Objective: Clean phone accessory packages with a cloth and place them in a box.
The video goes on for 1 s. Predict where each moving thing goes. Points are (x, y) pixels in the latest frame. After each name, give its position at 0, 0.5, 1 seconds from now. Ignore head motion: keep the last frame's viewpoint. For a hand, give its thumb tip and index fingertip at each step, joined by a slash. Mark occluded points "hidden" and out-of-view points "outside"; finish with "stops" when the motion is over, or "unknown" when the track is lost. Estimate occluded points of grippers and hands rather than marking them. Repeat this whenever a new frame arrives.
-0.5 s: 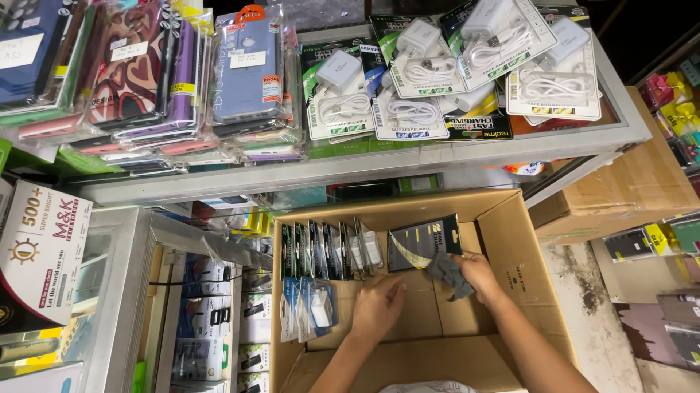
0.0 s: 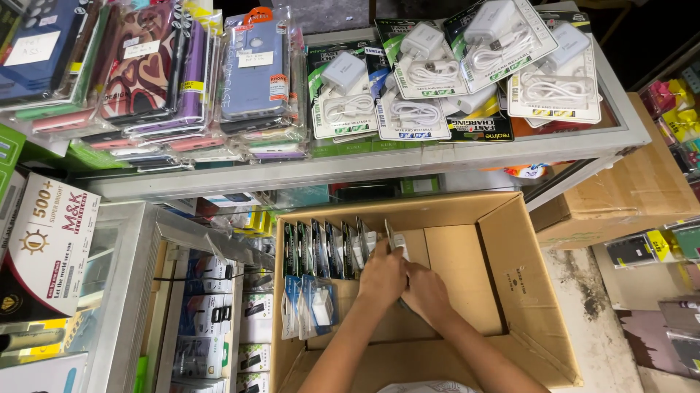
grey cleaning cloth: (427, 279) (400, 285) (405, 277)
left hand: (398, 267)/(397, 253) (380, 287)/(376, 250) (380, 282)/(377, 257)
right hand: (400, 274)/(406, 274) (397, 270)/(400, 245) (390, 261)/(396, 233)

